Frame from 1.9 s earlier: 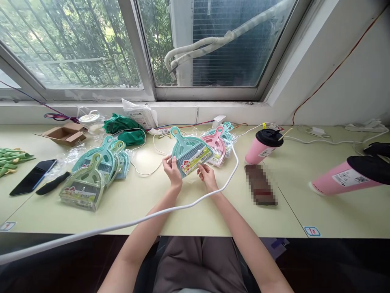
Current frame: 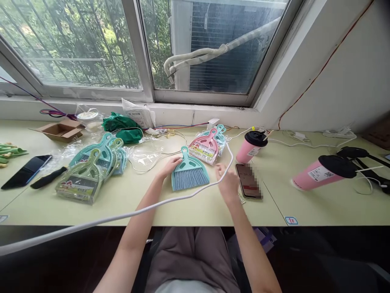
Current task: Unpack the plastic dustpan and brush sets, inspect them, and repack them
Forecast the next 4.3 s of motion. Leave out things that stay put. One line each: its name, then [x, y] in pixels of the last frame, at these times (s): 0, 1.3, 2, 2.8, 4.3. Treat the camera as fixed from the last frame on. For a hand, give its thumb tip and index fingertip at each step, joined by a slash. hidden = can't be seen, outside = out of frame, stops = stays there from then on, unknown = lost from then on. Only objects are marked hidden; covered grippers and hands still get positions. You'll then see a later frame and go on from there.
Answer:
teal plastic dustpan: [189, 172] [177, 170] [178, 171] [183, 169] [190, 171]
teal hand brush: [189, 171] [211, 181] [210, 185] [184, 167] [190, 169]
left hand: [184, 160]/[184, 161] [171, 157]/[170, 155] [172, 160]/[172, 159] [182, 158]/[181, 159] [189, 159]/[186, 165]
right hand: [217, 169]/[217, 167] [220, 168]/[219, 174] [215, 173]/[214, 174] [191, 156]/[191, 156] [193, 161]/[196, 160]

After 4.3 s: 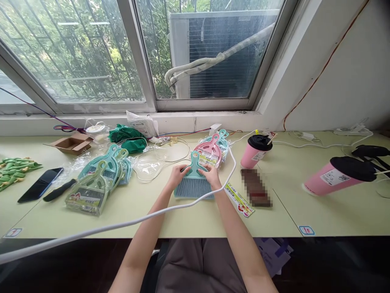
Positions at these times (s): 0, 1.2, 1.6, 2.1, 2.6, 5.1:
teal plastic dustpan: [194, 179] [194, 180] [189, 174] [187, 174] [187, 174] [185, 171]
teal hand brush: [194, 177] [195, 178] [189, 172] [187, 172] [187, 172] [184, 170]
left hand: [192, 167]/[190, 173] [193, 169]/[192, 173] [186, 165]/[186, 165] [183, 164]/[184, 164] [184, 164]/[184, 164] [181, 162]/[180, 164]
right hand: [197, 169]/[200, 168] [196, 169]/[200, 169] [194, 178]/[197, 163] unknown

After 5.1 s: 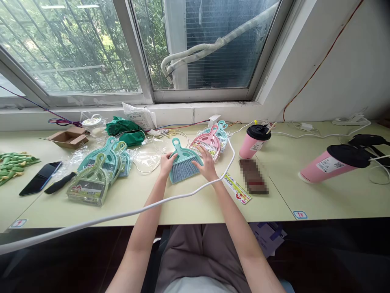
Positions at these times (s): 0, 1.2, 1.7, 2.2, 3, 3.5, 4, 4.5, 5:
colorful paper label card: [236, 188] [236, 188] [236, 188] [236, 188] [236, 188] [236, 188] [230, 187] [227, 199] [207, 167]
left hand: [179, 154]/[178, 156] [176, 152]/[176, 153] [181, 153]/[180, 155] [180, 153]/[179, 154] [178, 152]/[177, 153] [172, 151]/[171, 152] stops
right hand: [192, 162]/[191, 151] [175, 182]/[177, 186] [180, 175]/[173, 170] [178, 178]/[174, 177] [178, 180]/[174, 181] [180, 184]/[177, 184] [233, 203]/[232, 191] [231, 205]/[227, 191] [203, 170]/[204, 170]

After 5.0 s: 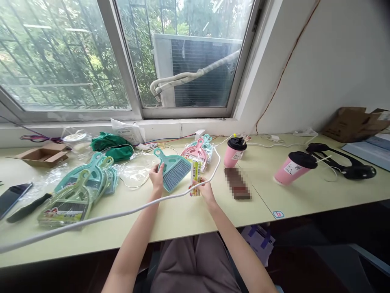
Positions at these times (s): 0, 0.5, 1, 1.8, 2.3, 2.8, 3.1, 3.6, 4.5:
teal plastic dustpan: [171, 169] [167, 167] [167, 166] [167, 167] [168, 167] [170, 167] [172, 167] [181, 164] [183, 165]
teal hand brush: [171, 168] [166, 166] [166, 166] [166, 166] [168, 167] [169, 166] [170, 166] [179, 162] [181, 163]
colorful paper label card: [196, 177] [178, 170] [176, 171] [175, 170] [185, 165] [177, 170] [180, 171] [188, 168] [189, 169]
left hand: [163, 163]/[163, 164] [156, 163]/[157, 166] [155, 167]/[156, 169] stops
right hand: [192, 180]/[193, 180] [175, 169]/[180, 170] [175, 170]/[175, 169] [174, 171]/[179, 176] [183, 167]/[186, 174] [175, 170]/[181, 175] [177, 171]/[186, 168] [185, 168]/[189, 165] [187, 166]/[189, 163]

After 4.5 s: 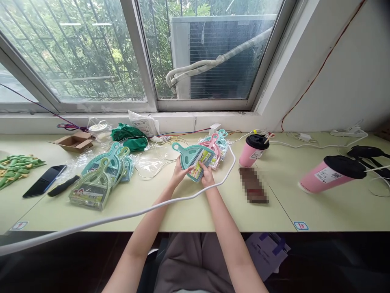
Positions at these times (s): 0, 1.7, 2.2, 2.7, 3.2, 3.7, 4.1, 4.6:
teal plastic dustpan: [194, 160] hidden [196, 169] [199, 166] [197, 161] [197, 162] [200, 161] [200, 160]
teal hand brush: [193, 158] hidden [194, 169] [198, 163] [196, 159] [196, 160] [199, 159] [199, 157]
colorful paper label card: [200, 164] hidden [202, 172] [203, 170] [203, 167] [202, 169] [205, 167] [205, 167]
clear plastic bag: [150, 164] [167, 157] [173, 154] [185, 150] [183, 140] [184, 145] [189, 141] [184, 146]
left hand: [192, 165]/[183, 153] [179, 166]/[180, 167] [177, 166]/[177, 153] [181, 166]/[188, 156] [164, 153]/[170, 145] [185, 159]/[181, 147] [188, 165]/[181, 147] [193, 171]/[190, 151]

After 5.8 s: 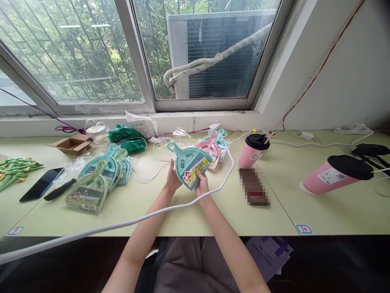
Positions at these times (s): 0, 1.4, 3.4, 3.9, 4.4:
teal plastic dustpan: [190, 164] [175, 171] [168, 179] [167, 178] [180, 168]
teal hand brush: [188, 163] [174, 170] [168, 179] [166, 178] [178, 167]
colorful paper label card: [196, 172] [187, 178] [186, 183] [185, 184] [191, 176]
clear plastic bag: [175, 151] [162, 166] hidden hidden [153, 168]
left hand: [172, 158]/[188, 156] [161, 157]/[172, 149] unknown
right hand: [195, 168]/[196, 166] [185, 174]/[185, 172] [183, 180]/[182, 173] [182, 180]/[180, 173] [189, 173]/[191, 169]

